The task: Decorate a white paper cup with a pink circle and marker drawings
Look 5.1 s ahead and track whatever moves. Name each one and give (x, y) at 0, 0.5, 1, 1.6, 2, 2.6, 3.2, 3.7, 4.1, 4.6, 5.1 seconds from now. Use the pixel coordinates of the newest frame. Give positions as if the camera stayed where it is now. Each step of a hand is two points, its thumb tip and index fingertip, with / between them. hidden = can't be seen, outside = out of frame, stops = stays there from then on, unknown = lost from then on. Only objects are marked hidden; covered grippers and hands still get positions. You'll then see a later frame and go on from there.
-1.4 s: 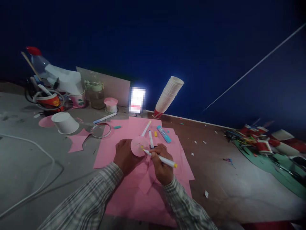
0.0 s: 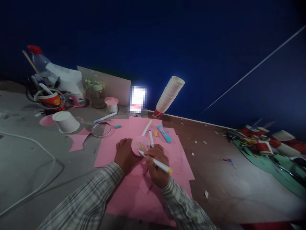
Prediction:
white marker with yellow tip and end: (156, 162) (157, 160) (157, 161) (156, 161) (155, 161) (157, 160) (155, 160) (156, 160) (156, 161) (155, 161) (167, 157)
right hand: (148, 155)/(143, 157) (150, 154)/(146, 157) (149, 154)/(144, 157) (149, 154)/(144, 156) (148, 154)/(143, 157) (150, 154)/(146, 158) (148, 153)/(144, 156) (149, 154)/(144, 157) (149, 154)/(144, 157) (147, 154)/(143, 156) (162, 150)/(156, 145)

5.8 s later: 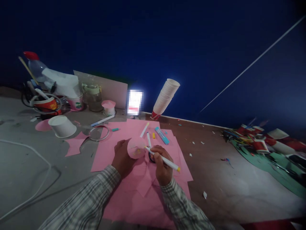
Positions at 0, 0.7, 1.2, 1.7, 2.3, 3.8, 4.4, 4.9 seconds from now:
white marker with yellow tip and end: (163, 158) (155, 162) (155, 161) (155, 161) (154, 162) (154, 162) (156, 162) (158, 159)
right hand: (157, 152)/(149, 152) (148, 155)/(142, 155) (147, 155)/(142, 155) (147, 155)/(141, 155) (147, 156)/(141, 155) (147, 156)/(142, 156) (148, 156)/(143, 156) (151, 152)/(145, 153)

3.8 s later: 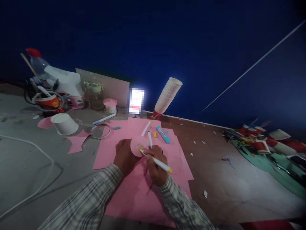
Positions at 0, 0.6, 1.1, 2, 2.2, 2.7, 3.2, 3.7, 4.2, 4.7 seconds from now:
white marker with yellow tip and end: (156, 160) (158, 160) (160, 158) (157, 158) (157, 157) (156, 158) (163, 156) (163, 156) (161, 158) (165, 157)
right hand: (150, 154)/(144, 155) (151, 154)/(145, 154) (153, 151)/(147, 151) (150, 152)/(144, 152) (150, 152)/(144, 151) (149, 152)/(143, 152) (157, 149)/(150, 149) (157, 149)/(151, 149) (153, 152)/(148, 151) (160, 149)/(152, 150)

